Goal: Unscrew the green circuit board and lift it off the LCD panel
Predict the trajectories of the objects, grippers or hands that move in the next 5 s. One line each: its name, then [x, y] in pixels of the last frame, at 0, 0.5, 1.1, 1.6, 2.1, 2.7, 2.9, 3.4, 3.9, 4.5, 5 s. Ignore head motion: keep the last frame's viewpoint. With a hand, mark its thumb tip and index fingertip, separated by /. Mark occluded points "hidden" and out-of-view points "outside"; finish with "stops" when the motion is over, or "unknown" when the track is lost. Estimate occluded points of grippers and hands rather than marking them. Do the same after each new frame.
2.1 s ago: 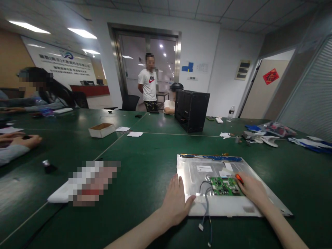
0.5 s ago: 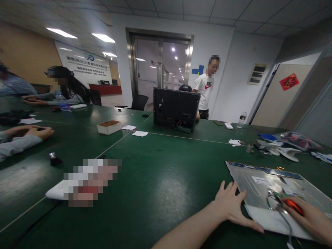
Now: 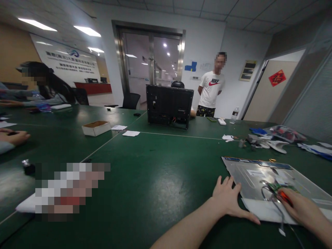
silver LCD panel: [275, 188] [278, 188] [282, 185] [295, 179] [295, 188] [228, 198] [208, 203] [180, 205] [166, 203] stops
orange-handled screwdriver: [285, 198] [288, 199] [255, 184] [262, 188] [271, 193] [172, 230] outside [205, 182] [217, 187] [198, 185] [199, 200]
green circuit board: [283, 190] [286, 188] [168, 208] stops
right hand: [278, 196]/[276, 195] [283, 198]/[277, 195] [247, 181]/[249, 186] [284, 192]/[288, 199] [267, 189]/[271, 201] [158, 247]/[169, 212] outside/[145, 235] [189, 178]/[179, 176] [199, 171]/[196, 176] [195, 186]/[193, 187] [195, 208]/[187, 211]

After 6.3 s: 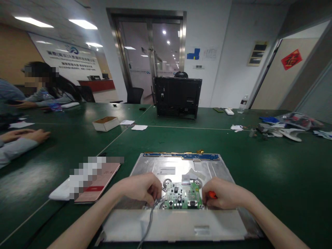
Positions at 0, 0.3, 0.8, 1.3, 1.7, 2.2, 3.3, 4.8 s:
orange-handled screwdriver: [212, 195] [212, 194] [210, 188] [208, 184] [207, 178] [181, 169] [212, 191] [213, 196]
left hand: [152, 208]/[156, 204] [153, 205]/[156, 205] [157, 192]/[156, 193] [165, 173]/[164, 175] [165, 173]/[165, 169] [163, 176]/[167, 163] [168, 173]/[171, 164] [174, 179]/[175, 183]
right hand: [210, 206]/[205, 207] [209, 204]/[206, 206] [208, 193]/[204, 194] [205, 187]/[202, 189] [203, 180]/[200, 182] [179, 171]/[176, 172] [211, 190]/[197, 181] [214, 198]/[195, 187]

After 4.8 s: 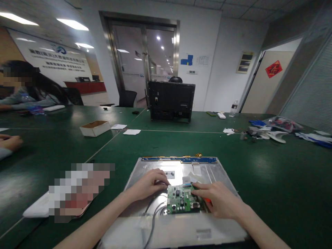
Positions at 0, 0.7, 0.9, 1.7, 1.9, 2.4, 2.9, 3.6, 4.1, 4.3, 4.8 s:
orange-handled screwdriver: [208, 201] [207, 202] [207, 202] [213, 193] [214, 193] [212, 196] [227, 178] [227, 172] [200, 157] [201, 159] [201, 159]
green circuit board: [184, 199] [182, 199] [181, 200] [184, 199] [184, 200] [184, 200] [191, 197] stops
left hand: [168, 186]/[169, 189] [163, 210]/[169, 191] [164, 204]/[169, 190] [164, 216]/[171, 190] [164, 216]/[171, 190] [167, 211]/[173, 189] [167, 189]/[167, 180] [172, 182]/[169, 168] [174, 184]/[173, 171] [171, 177]/[172, 170] [169, 174]/[171, 176]
right hand: [209, 203]/[190, 193] [199, 211]/[189, 189] [199, 212]/[189, 191] [203, 209]/[195, 183] [204, 209]/[196, 184] [204, 213]/[194, 186] [217, 176]/[206, 171] [227, 161]/[222, 169] [196, 155]/[198, 157] [195, 158]/[198, 160] [196, 157]/[200, 162]

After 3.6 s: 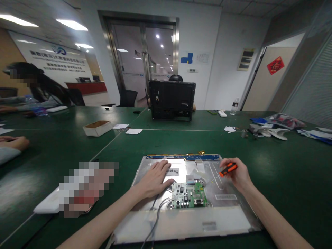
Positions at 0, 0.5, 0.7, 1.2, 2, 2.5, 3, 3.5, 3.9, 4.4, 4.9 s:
orange-handled screwdriver: [228, 169] [202, 154] [203, 157] [203, 157] [202, 159] [202, 159] [202, 159] [202, 160] [202, 160] [201, 160] [203, 158]
left hand: [174, 180]/[171, 166] [176, 181]/[175, 169] [173, 175]/[174, 168] [172, 172]/[173, 174] [177, 182]/[179, 184] [178, 181]/[178, 184] [177, 184]/[181, 185] [177, 184]/[180, 185] [176, 184]/[181, 185] [176, 184]/[181, 184] [175, 184]/[178, 184]
right hand: [228, 159]/[223, 166] [197, 153]/[200, 154] [197, 155]/[199, 158] [198, 155]/[201, 160] [200, 154]/[201, 161] [199, 155]/[201, 162] [198, 156]/[199, 163] [198, 156]/[199, 163] [198, 156]/[198, 163] [197, 156]/[198, 163] [200, 155]/[200, 161]

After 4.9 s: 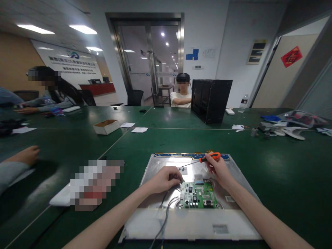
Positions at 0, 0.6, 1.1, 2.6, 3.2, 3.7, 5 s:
orange-handled screwdriver: [209, 158] [189, 149] [183, 156] [181, 159] stops
right hand: [205, 154]/[205, 160] [184, 155]/[187, 143] [183, 163]/[179, 152] [183, 167]/[177, 157] stops

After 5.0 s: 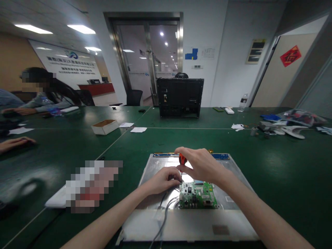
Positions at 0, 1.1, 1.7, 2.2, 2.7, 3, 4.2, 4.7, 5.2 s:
right hand: [181, 166]/[175, 157] [184, 167]/[174, 154] [185, 166]/[175, 154] [182, 166]/[177, 156] [180, 165]/[179, 160] [185, 166]/[177, 155] [184, 168]/[178, 158] stops

